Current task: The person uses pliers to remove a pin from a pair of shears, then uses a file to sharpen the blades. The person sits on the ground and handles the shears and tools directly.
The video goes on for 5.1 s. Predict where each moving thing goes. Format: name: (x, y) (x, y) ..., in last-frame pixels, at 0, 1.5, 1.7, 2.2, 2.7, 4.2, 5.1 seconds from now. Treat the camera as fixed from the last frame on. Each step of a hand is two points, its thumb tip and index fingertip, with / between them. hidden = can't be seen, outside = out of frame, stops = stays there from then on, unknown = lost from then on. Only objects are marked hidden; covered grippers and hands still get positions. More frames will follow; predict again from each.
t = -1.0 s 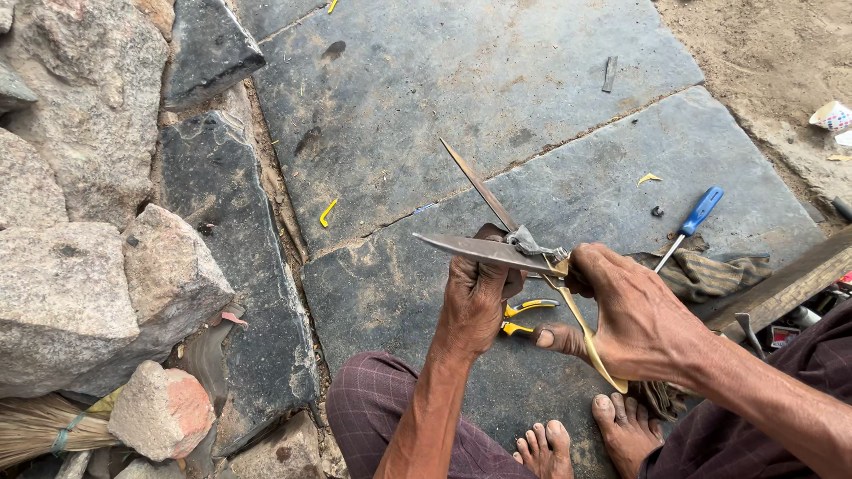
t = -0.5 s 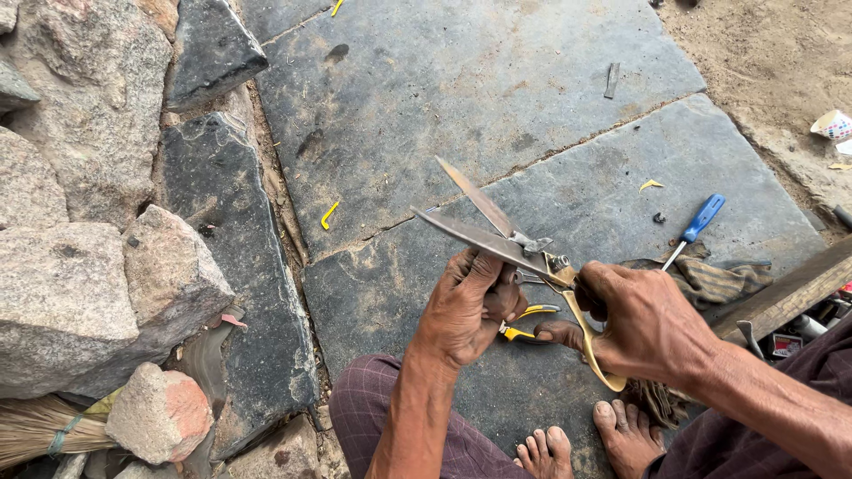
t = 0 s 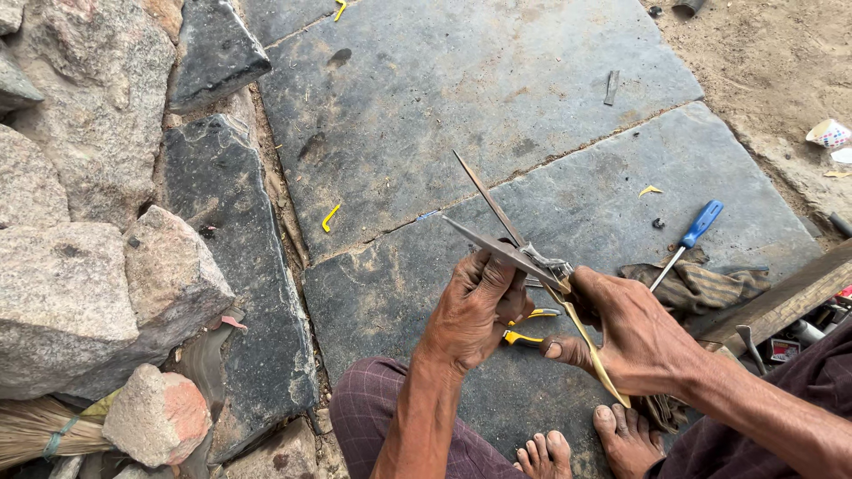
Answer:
grey metal pivot pin with lever head: (535, 257) (535, 244) (531, 254) (525, 276) (528, 274) (534, 254) (511, 256)
left hand: (503, 262)/(517, 280) (507, 249)/(516, 250) (497, 267)/(514, 269) (502, 275)/(505, 264) (497, 271)/(504, 289) (502, 261)/(513, 271) (489, 275)/(503, 279)
right hand: (543, 357)/(587, 307) (533, 335)/(588, 310) (552, 345)/(604, 308) (537, 374)/(580, 294) (532, 363)/(585, 315) (521, 359)/(564, 310) (543, 377)/(585, 316)

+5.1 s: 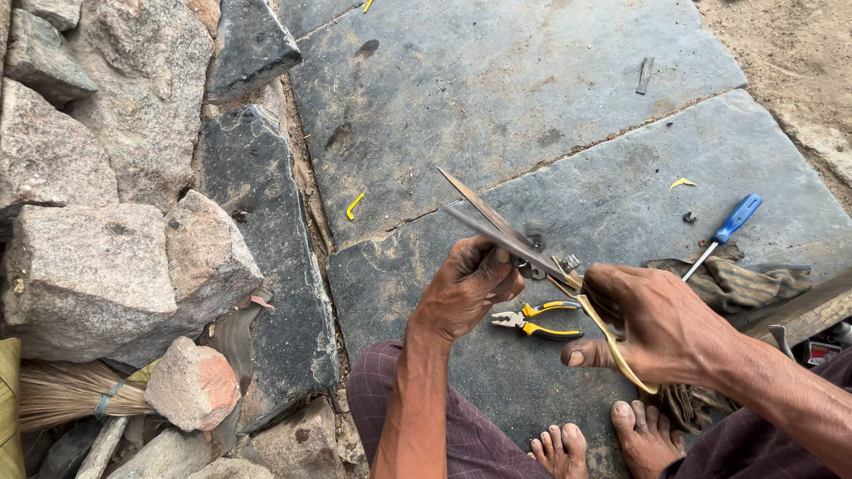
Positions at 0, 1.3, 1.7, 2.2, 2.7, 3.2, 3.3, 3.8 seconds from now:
large shears with brass handles: (552, 270) (557, 257) (570, 260) (567, 245) (597, 218) (577, 237) stops
small dark pivot nut: hidden hidden hidden (512, 245) (520, 223) (523, 208) (531, 207) (541, 214)
grey metal pivot pin with lever head: (531, 245) (545, 242) (552, 240) (588, 229) (626, 217) (665, 205) stops
left hand: (508, 262)/(523, 267) (519, 249)/(531, 240) (518, 247)/(526, 255) (491, 243)/(510, 262) (508, 236)/(516, 217) (527, 233)/(515, 207) (533, 236)/(521, 211) (543, 241)/(534, 227)
right hand: (560, 364)/(607, 306) (541, 336)/(592, 274) (560, 340)/(619, 296) (561, 322)/(617, 296) (580, 291)/(641, 284) (563, 313)/(623, 255) stops

